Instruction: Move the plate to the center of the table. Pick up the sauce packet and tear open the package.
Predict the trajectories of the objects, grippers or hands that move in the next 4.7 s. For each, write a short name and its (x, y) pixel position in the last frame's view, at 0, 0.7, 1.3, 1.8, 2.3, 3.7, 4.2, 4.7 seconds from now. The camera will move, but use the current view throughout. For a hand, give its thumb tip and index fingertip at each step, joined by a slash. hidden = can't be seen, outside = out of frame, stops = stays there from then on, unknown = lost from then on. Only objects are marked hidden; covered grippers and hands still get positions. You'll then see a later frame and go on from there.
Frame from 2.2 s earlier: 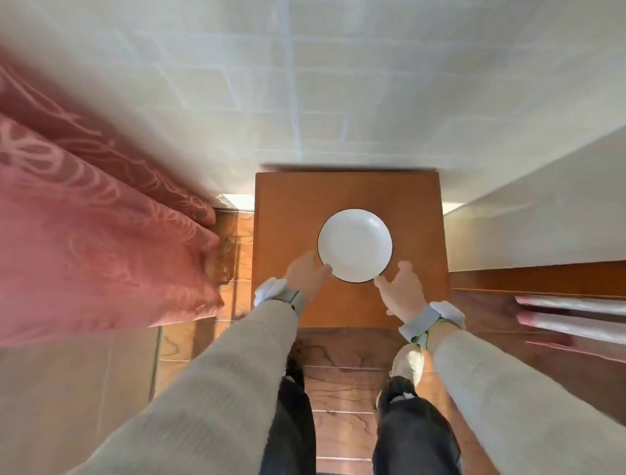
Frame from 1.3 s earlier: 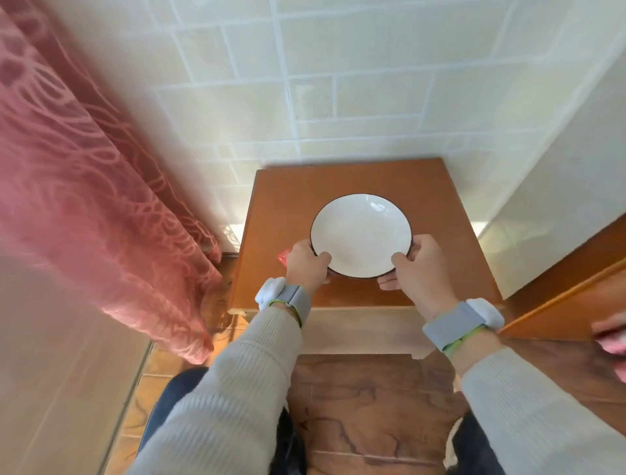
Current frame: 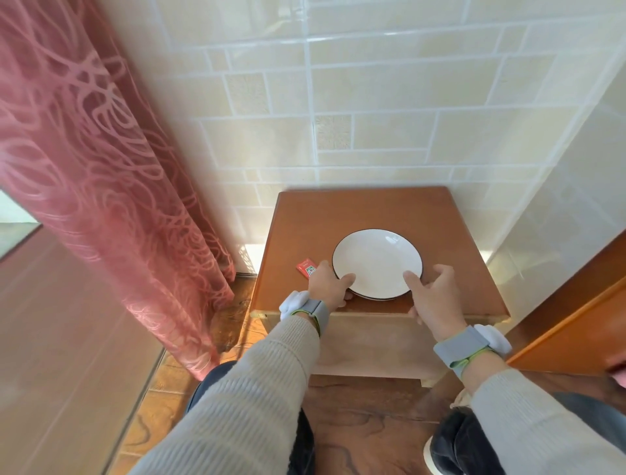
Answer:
red ketchup packet: (308, 268) (308, 268) (321, 279) (318, 307) (314, 277) (364, 227) (363, 234) (363, 236)
left hand: (350, 276)/(338, 271) (297, 323)/(291, 304) (331, 307)/(318, 272) (321, 330)/(314, 296) (300, 265)/(305, 280) (351, 225)/(358, 231) (353, 228)/(360, 238) (352, 229)/(359, 241)
right hand: (410, 273)/(428, 268) (370, 348)/(376, 329) (329, 350)/(337, 337) (335, 361)/(340, 347) (345, 338)/(355, 346) (367, 233)/(362, 231) (371, 226)/(357, 236) (370, 232)/(362, 238)

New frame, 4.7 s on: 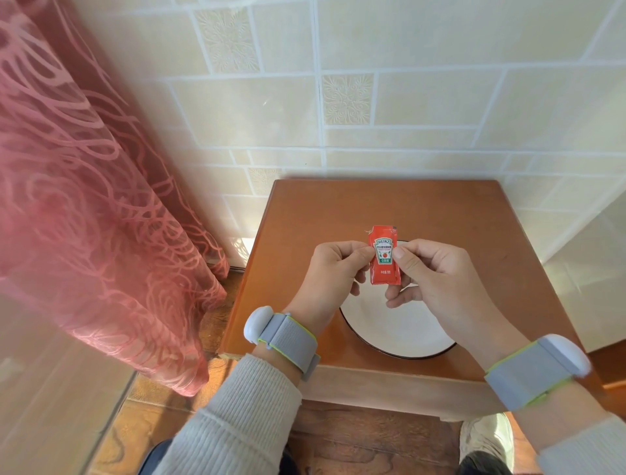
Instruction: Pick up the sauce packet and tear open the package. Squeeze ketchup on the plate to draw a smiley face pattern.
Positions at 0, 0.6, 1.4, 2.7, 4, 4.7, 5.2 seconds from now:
red ketchup packet: (384, 255) (394, 271) (396, 263) (393, 263) (393, 260) (412, 260) (431, 263)
left hand: (369, 246)/(379, 263) (368, 244)/(377, 255) (379, 273)/(378, 274) (371, 271)/(372, 275) (369, 269)/(370, 272) (389, 269)/(389, 275) (407, 272)/(409, 279)
right hand: (397, 251)/(383, 259) (399, 260)/(384, 259) (390, 272)/(396, 263) (384, 269)/(393, 261) (385, 269)/(392, 261) (401, 270)/(407, 261) (420, 271)/(426, 263)

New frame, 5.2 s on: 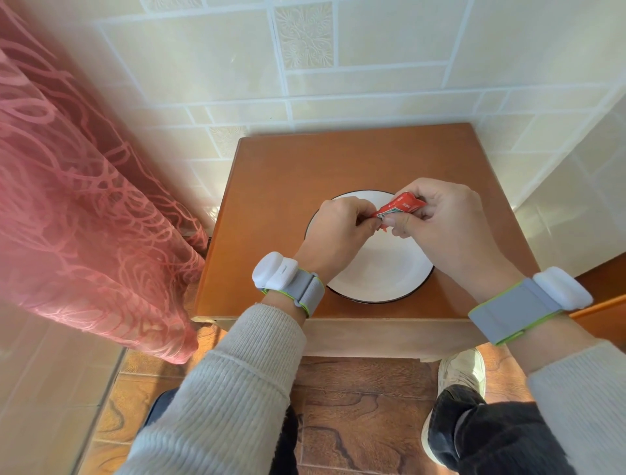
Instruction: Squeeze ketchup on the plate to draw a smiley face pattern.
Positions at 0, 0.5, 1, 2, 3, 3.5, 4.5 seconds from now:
red ketchup packet: (397, 208) (398, 208) (397, 208) (397, 208) (398, 206) (406, 212) (360, 224)
left hand: (374, 219)/(376, 226) (375, 219)/(375, 225) (374, 219)/(376, 225) (374, 218)/(376, 225) (373, 218)/(374, 225) (374, 208)/(378, 211) (339, 228)/(336, 229)
right hand: (387, 216)/(392, 208) (386, 216)/(393, 208) (387, 216)/(393, 208) (388, 216)/(393, 208) (385, 216)/(392, 206) (390, 218)/(394, 207) (349, 227)/(345, 232)

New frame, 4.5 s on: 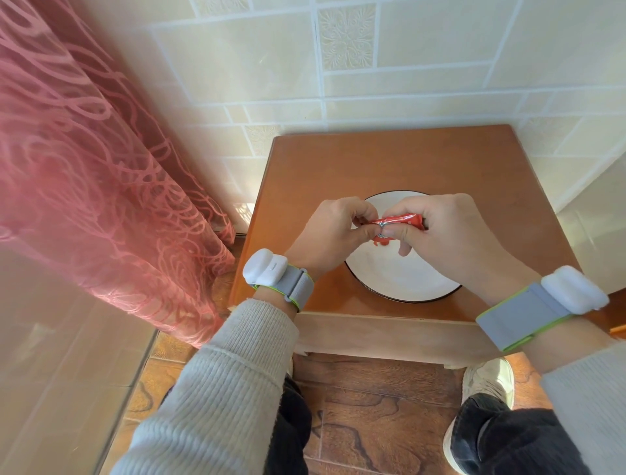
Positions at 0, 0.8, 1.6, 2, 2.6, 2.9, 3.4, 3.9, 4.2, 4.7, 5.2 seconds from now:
red ketchup packet: (398, 223) (401, 228) (428, 235) (440, 236) (453, 234) (453, 234) (445, 234) (455, 233) (460, 232) (463, 229) (455, 218)
left hand: (376, 227)/(373, 228) (379, 232)/(376, 235) (406, 239)/(401, 243) (418, 240)/(413, 243) (429, 238)/(424, 243) (429, 237)/(423, 243) (420, 238)/(415, 242) (429, 237)/(422, 241) (432, 234)/(427, 240) (436, 231)/(431, 236) (419, 210)/(418, 217)
right hand: (386, 227)/(382, 231) (388, 231)/(384, 231) (416, 240)/(411, 239) (429, 240)/(423, 239) (441, 238)/(435, 239) (441, 237)/(435, 238) (432, 237)/(427, 238) (441, 235)/(437, 235) (446, 235)/(442, 232) (451, 231)/(445, 229) (449, 217)/(446, 215)

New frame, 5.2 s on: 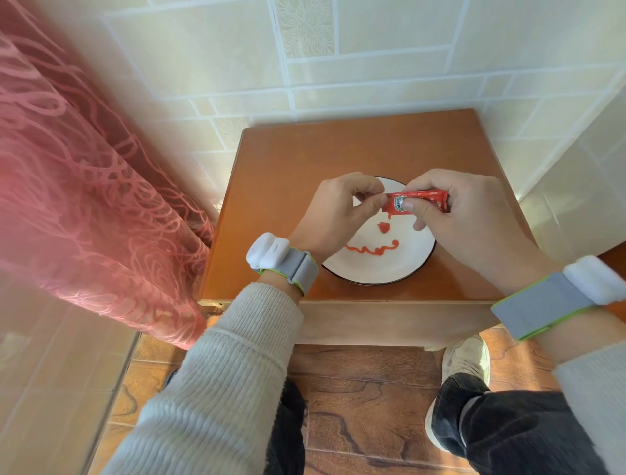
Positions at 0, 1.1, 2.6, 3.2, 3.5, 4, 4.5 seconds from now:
red ketchup packet: (414, 201) (385, 195) (357, 194) (356, 187) (355, 187) (360, 186) (365, 186)
left hand: (379, 195)/(379, 202) (348, 193)/(355, 189) (324, 195)/(330, 197) (336, 190)/(339, 192) (341, 186)/(341, 192) (345, 182)/(344, 192) (345, 184)/(342, 192)
right hand: (408, 200)/(405, 198) (381, 197)/(378, 193) (351, 195)/(350, 192) (364, 181)/(356, 168) (367, 180)/(357, 173) (368, 186)/(362, 173) (359, 189)/(356, 178)

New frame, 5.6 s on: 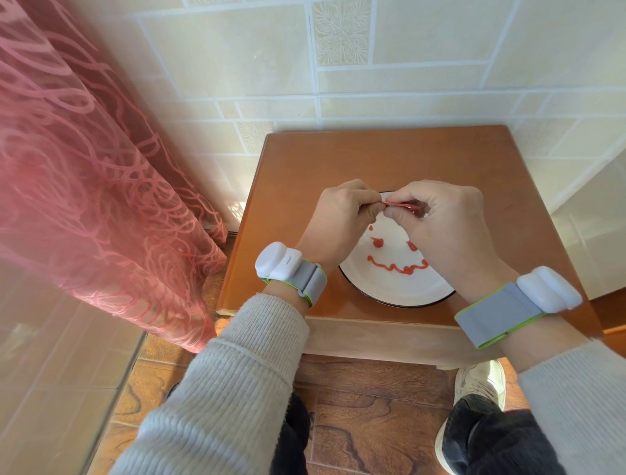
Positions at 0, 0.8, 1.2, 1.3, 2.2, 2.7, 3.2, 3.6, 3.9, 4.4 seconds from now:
red ketchup packet: (401, 206) (402, 206) (406, 207) (406, 207) (413, 208) (418, 209) (425, 210) (431, 210) (433, 210) (423, 208)
left hand: (376, 202)/(377, 211) (377, 204)/(379, 209) (380, 203)/(381, 209) (380, 203)/(380, 210) (387, 203)/(386, 210) (392, 204)/(389, 214) (397, 205)/(396, 215) (403, 206)/(400, 217) stops
right hand: (391, 208)/(391, 203) (393, 207)/(393, 204) (396, 207)/(396, 206) (395, 207)/(397, 206) (403, 206)/(404, 207) (410, 206)/(409, 209) (417, 209)/(415, 207) (421, 208)/(419, 205) (423, 208)/(423, 206) (427, 206)/(423, 197)

